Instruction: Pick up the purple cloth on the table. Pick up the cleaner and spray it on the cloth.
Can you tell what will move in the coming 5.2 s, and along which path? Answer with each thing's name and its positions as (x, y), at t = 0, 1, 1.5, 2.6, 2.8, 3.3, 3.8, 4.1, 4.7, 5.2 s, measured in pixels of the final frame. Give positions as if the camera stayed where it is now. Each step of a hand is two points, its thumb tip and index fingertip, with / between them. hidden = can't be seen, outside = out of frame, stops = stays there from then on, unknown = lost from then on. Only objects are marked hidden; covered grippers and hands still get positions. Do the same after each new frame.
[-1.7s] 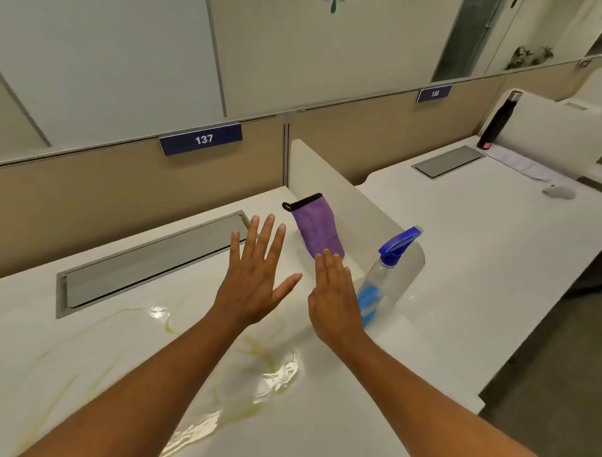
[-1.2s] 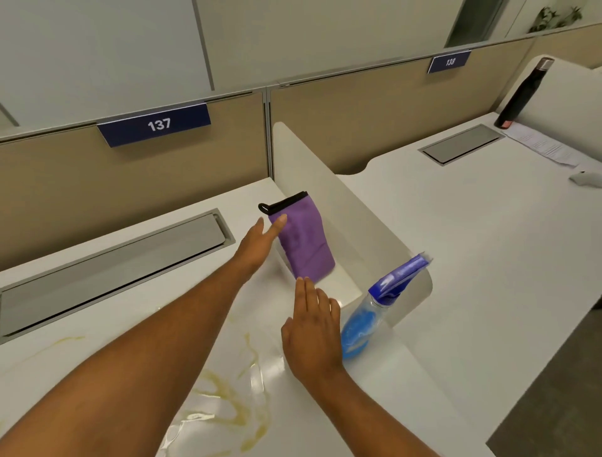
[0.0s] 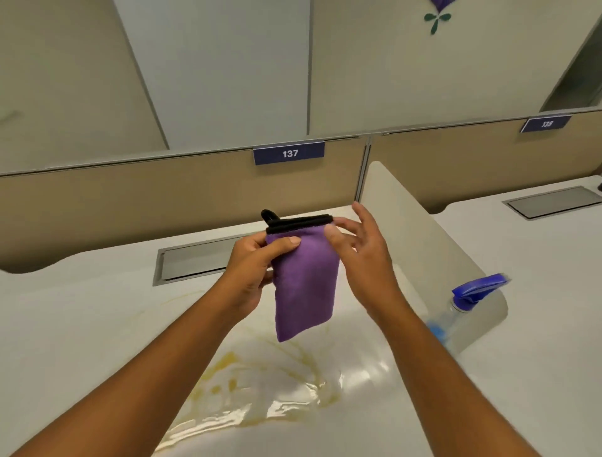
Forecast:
purple cloth with black trim: (304, 278) (194, 412) (354, 374) (340, 348) (305, 349) (242, 359) (220, 367) (215, 363) (218, 363) (242, 358)
blue cleaner spray bottle: (453, 313) (453, 313) (446, 325) (420, 336) (393, 384) (324, 409) (321, 424) outside outside (357, 451)
left hand: (296, 240)/(298, 237) (184, 340)/(283, 334) (349, 320)/(399, 328) (323, 301)/(369, 293) (292, 299)/(336, 293) (210, 318)/(271, 293) (185, 322)/(250, 295) (179, 329)/(252, 299) (176, 323)/(253, 294) (204, 310)/(271, 293)
right hand: (326, 224)/(349, 200) (256, 288)/(263, 273) (430, 359)/(440, 338) (402, 307)/(402, 293) (351, 334)/(354, 339) (241, 361)/(266, 364) (239, 372)/(261, 379) (211, 422)/(238, 417) (229, 452)/(260, 450) (288, 404)/(304, 393)

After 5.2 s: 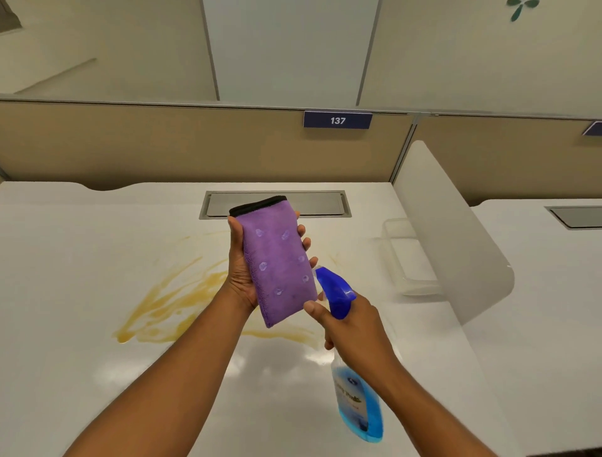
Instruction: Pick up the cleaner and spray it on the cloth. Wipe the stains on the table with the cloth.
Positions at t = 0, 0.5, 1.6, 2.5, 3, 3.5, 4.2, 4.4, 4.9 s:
purple cloth with black trim: (276, 261) (344, 290) (350, 297) (185, 302) (205, 293) (206, 286) (222, 329) (179, 352) (201, 299)
blue cleaner spray bottle: (351, 367) (435, 310) (459, 318) stops
left hand: (253, 218)/(303, 226) (320, 244)/(365, 255) (328, 252)/(365, 258) (154, 265)/(204, 282) (193, 293)/(178, 276) (121, 367)/(93, 306) (114, 376)/(81, 315) (110, 380)/(78, 315) (107, 384)/(78, 317)
right hand: (307, 295)/(319, 297) (446, 272)/(450, 271) (468, 323)/(507, 321) (175, 323)/(189, 304) (220, 293)/(224, 278) (188, 281)/(191, 263) (215, 333)/(204, 316) (165, 369)/(153, 351) (187, 299)/(185, 283)

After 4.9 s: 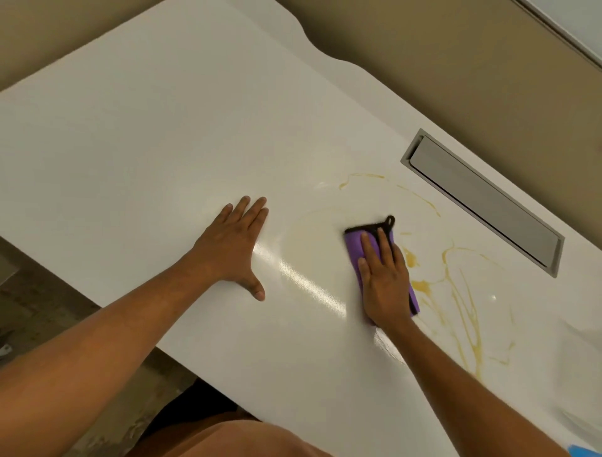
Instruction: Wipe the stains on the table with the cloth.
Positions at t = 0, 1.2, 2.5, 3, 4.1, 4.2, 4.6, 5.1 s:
purple cloth with black trim: (379, 270) (334, 260) (477, 351) (355, 280) (386, 291) (405, 257) (318, 217) (373, 345)
left hand: (272, 298)/(264, 203) (276, 294)/(266, 200) (305, 287)/(304, 196) (292, 286)/(299, 193) (286, 259)/(272, 202) (285, 261)/(273, 207) (285, 265)/(259, 206) (298, 299)/(289, 222)
right hand: (367, 260)/(368, 238) (311, 258)/(310, 230) (470, 328)/(482, 315) (333, 275)/(336, 251) (371, 286)/(367, 266) (392, 242)/(393, 224) (298, 215)/(300, 193) (350, 347)/(350, 315)

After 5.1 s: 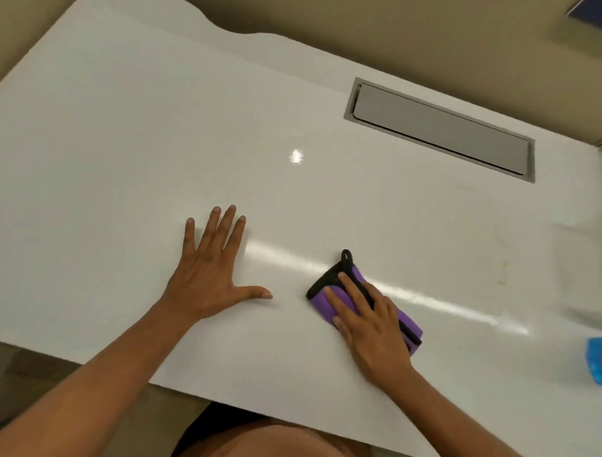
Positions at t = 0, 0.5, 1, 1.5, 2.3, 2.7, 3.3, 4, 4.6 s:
purple cloth with black trim: (362, 309) (433, 347) (473, 287) (508, 240) (441, 198) (477, 273) (367, 224) (295, 197) (313, 163)
left hand: (270, 290)/(241, 217) (405, 313)/(402, 257) (419, 301)/(412, 258) (426, 280)/(411, 242) (400, 271)/(379, 234) (373, 267)/(353, 229) (332, 273)/(312, 235) (257, 279)/(232, 243) (223, 282)/(193, 244)
right hand: (341, 318)/(332, 288) (402, 338)/(420, 308) (452, 276)/(465, 252) (493, 224)/(503, 209) (424, 192)/(430, 169) (460, 260)/(463, 241) (345, 224)/(341, 199) (275, 200)/(267, 178) (290, 161)/(291, 140)

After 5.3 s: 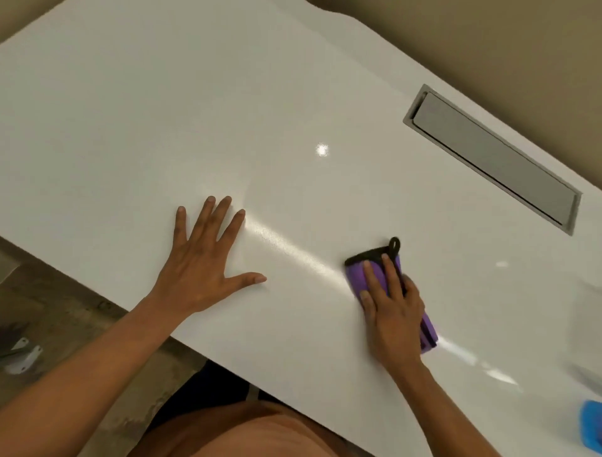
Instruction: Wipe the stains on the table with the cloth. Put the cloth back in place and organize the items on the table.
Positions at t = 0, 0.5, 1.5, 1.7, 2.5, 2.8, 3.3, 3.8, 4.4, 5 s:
purple cloth with black trim: (388, 297) (389, 350) (539, 371) (537, 296) (386, 237) (384, 272) (434, 303) outside outside outside
left hand: (262, 273)/(239, 210) (348, 289)/(353, 225) (420, 319)/(417, 258) (425, 309)/(421, 249) (362, 290)/(347, 227) (364, 257)/(354, 210) (423, 254)/(439, 275) outside outside outside
right hand: (368, 292)/(368, 265) (365, 342)/(381, 313) (533, 344)/(548, 335) (530, 275)/(544, 262) (369, 230)/(363, 210) (392, 238)/(397, 216) (472, 283)/(445, 276) outside outside outside

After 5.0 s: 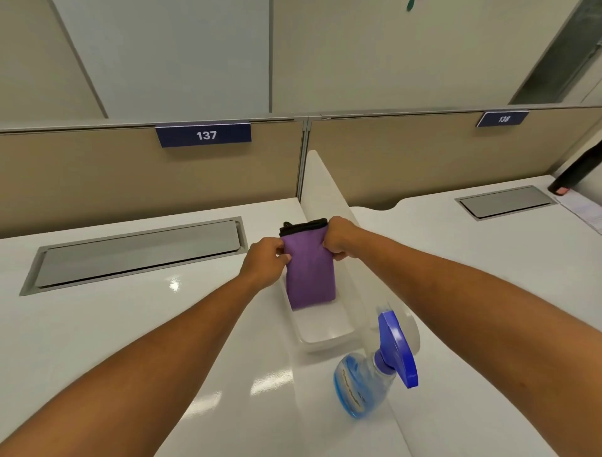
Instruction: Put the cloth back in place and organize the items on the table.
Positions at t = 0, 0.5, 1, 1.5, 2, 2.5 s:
blue cleaner spray bottle: (373, 371) (373, 371) (373, 371) (366, 368) (343, 268) (333, 296)
left hand: (287, 256)/(289, 254) (285, 261)/(278, 250) (283, 297)/(286, 294) (281, 310)/(280, 302) (286, 314)/(284, 306) (281, 319)/(282, 306)
right hand: (327, 248)/(326, 241) (344, 251)/(336, 248) (415, 399)/(391, 358) (354, 377)/(377, 347) (346, 287)/(341, 252) (342, 306)/(341, 276)

